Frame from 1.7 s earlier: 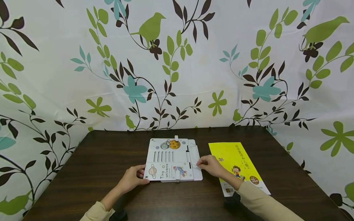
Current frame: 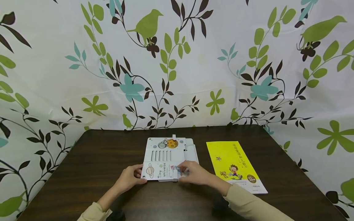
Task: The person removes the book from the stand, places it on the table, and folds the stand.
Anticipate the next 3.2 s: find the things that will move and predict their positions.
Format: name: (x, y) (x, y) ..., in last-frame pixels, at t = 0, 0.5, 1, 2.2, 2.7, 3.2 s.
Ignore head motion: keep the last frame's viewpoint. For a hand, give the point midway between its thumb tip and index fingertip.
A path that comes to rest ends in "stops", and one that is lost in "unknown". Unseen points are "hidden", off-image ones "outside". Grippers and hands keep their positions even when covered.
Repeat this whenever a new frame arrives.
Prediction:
right hand: (176, 177) (173, 179) (173, 178) (175, 157) (174, 141) unknown

